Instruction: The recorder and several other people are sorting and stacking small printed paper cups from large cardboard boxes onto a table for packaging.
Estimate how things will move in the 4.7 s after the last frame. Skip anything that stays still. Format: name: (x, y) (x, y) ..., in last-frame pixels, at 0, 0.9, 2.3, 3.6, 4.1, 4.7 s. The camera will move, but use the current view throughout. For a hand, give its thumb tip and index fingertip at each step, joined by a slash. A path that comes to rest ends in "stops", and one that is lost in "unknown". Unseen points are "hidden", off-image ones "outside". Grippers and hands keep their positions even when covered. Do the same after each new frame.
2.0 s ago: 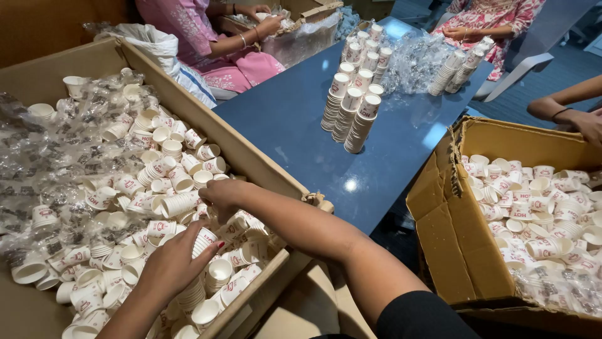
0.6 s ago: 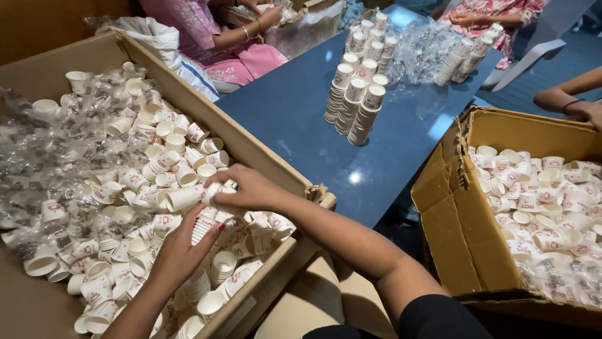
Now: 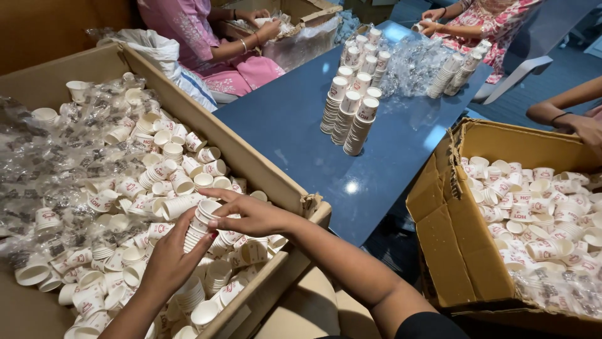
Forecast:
stack of printed paper cups: (200, 229) (214, 240) (214, 276) (219, 254) (231, 262) (235, 265)
left hand: (210, 236)/(194, 207) (233, 247)/(219, 205) (224, 241)/(236, 245) (235, 259)/(227, 225) (250, 266)/(237, 228) (251, 275)/(239, 240)
right hand: (215, 227)/(209, 229) (230, 244)/(229, 240) (241, 266)/(234, 265) (246, 264)/(242, 254) (233, 203)/(221, 205) (198, 228)/(177, 208)

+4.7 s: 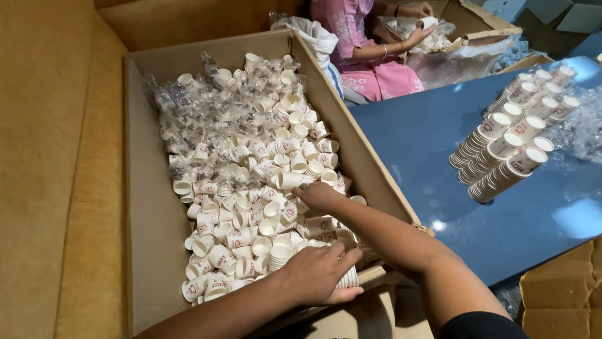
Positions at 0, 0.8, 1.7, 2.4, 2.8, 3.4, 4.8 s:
stack of printed paper cups: (344, 276) (320, 253) (291, 213) (315, 267) (330, 265) (324, 255) (335, 279)
left hand: (357, 293)/(355, 254) (338, 261)/(329, 226) (304, 220)/(289, 188) (326, 271)/(324, 246) (342, 265)/(340, 241) (338, 250)/(336, 232) (344, 287)/(346, 255)
right hand: (308, 220)/(297, 195) (304, 226)/(291, 211) (302, 197)/(289, 179) (314, 237)/(312, 223) (323, 244)/(323, 235) (322, 219)/(322, 218) (318, 226)/(321, 218)

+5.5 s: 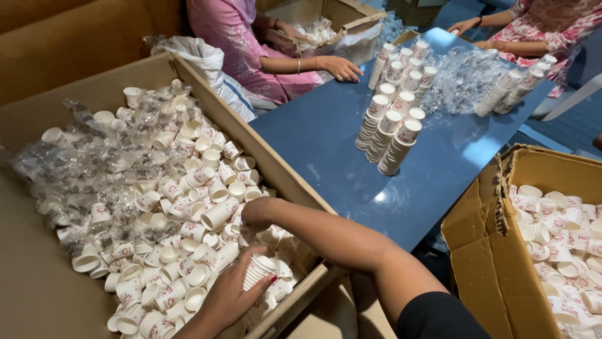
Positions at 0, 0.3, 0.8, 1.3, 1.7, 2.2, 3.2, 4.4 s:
stack of printed paper cups: (258, 274) (232, 262) (215, 265) (268, 291) (203, 258) (227, 262) (256, 271) (270, 271)
left hand: (268, 277)/(261, 248) (245, 261)/(234, 236) (223, 247)/(199, 215) (279, 295)/(275, 260) (216, 245)/(193, 226) (235, 245)/(226, 231) (269, 274)/(260, 242) (276, 274)/(273, 241)
right hand: (255, 230)/(257, 225) (259, 246)/(253, 235) (204, 241)/(225, 243) (246, 257)/(237, 259) (240, 202)/(224, 185) (215, 213)/(199, 212) (257, 221)/(244, 215) (267, 235)/(259, 230)

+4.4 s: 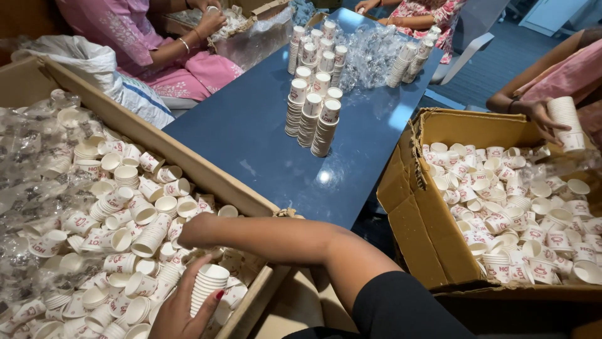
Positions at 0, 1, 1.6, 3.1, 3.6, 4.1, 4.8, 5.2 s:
stack of printed paper cups: (207, 292) (221, 293) (169, 285) (209, 290) (174, 281) (156, 272) (194, 301) (132, 266)
left hand: (215, 293)/(206, 258) (237, 299)/(219, 259) (183, 278)/(158, 250) (222, 300)/(209, 260) (194, 278)/(163, 249) (172, 279)/(125, 244) (205, 312)/(198, 280) (152, 264)/(112, 239)
right hand: (205, 250)/(195, 246) (203, 251)/(192, 246) (185, 248)/(171, 225) (179, 219)/(180, 217) (156, 199)/(148, 191) (161, 253)/(152, 244) (174, 226)/(171, 221) (121, 199)/(137, 203)

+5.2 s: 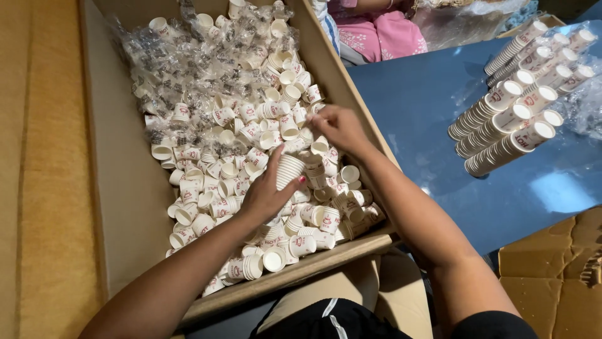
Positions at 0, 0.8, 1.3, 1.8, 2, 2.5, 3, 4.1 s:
stack of printed paper cups: (287, 175) (291, 193) (293, 191) (338, 243) (309, 202) (278, 179) (299, 199) (265, 201)
left hand: (302, 183)/(284, 146) (305, 205)/(294, 167) (306, 200)/(286, 159) (344, 264)/(357, 215) (320, 213)/(314, 173) (290, 186)/(269, 147) (309, 209)/(306, 168) (285, 192)/(266, 157)
right hand: (309, 119)/(312, 129) (319, 168)/(314, 137) (289, 165)/(273, 147) (303, 197)/(299, 192) (324, 163)/(329, 158) (293, 149)/(301, 159) (299, 147)/(296, 152) (305, 129)/(299, 116)

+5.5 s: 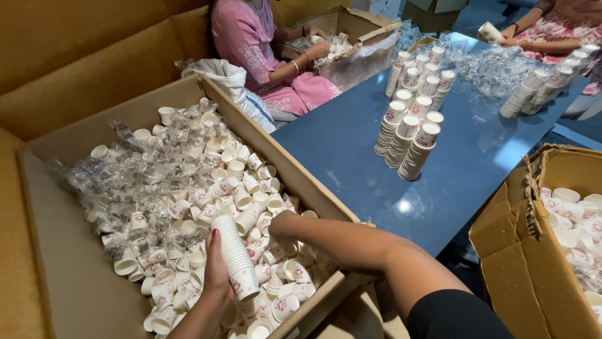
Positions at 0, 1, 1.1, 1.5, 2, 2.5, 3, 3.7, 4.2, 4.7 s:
stack of printed paper cups: (235, 257) (249, 265) (248, 267) (249, 268) (251, 271) (246, 269) (235, 260) (229, 200) (449, 185) (440, 165)
left hand: (216, 231)/(226, 230) (250, 240)/(241, 226) (251, 237)/(236, 225) (248, 241)/(243, 223) (258, 246)/(251, 224) (251, 244)/(238, 223) (223, 236)/(240, 235) (232, 258)/(269, 261) (317, 309)/(322, 286) (314, 312)/(323, 286)
right hand: (287, 248)/(284, 242) (245, 201)/(253, 207) (237, 220)/(251, 227) (279, 246)/(277, 237) (279, 235)/(262, 214) (237, 217)/(227, 203) (243, 239)/(217, 216) (237, 240)/(227, 209) (425, 189)/(444, 179) (416, 186)/(437, 180)

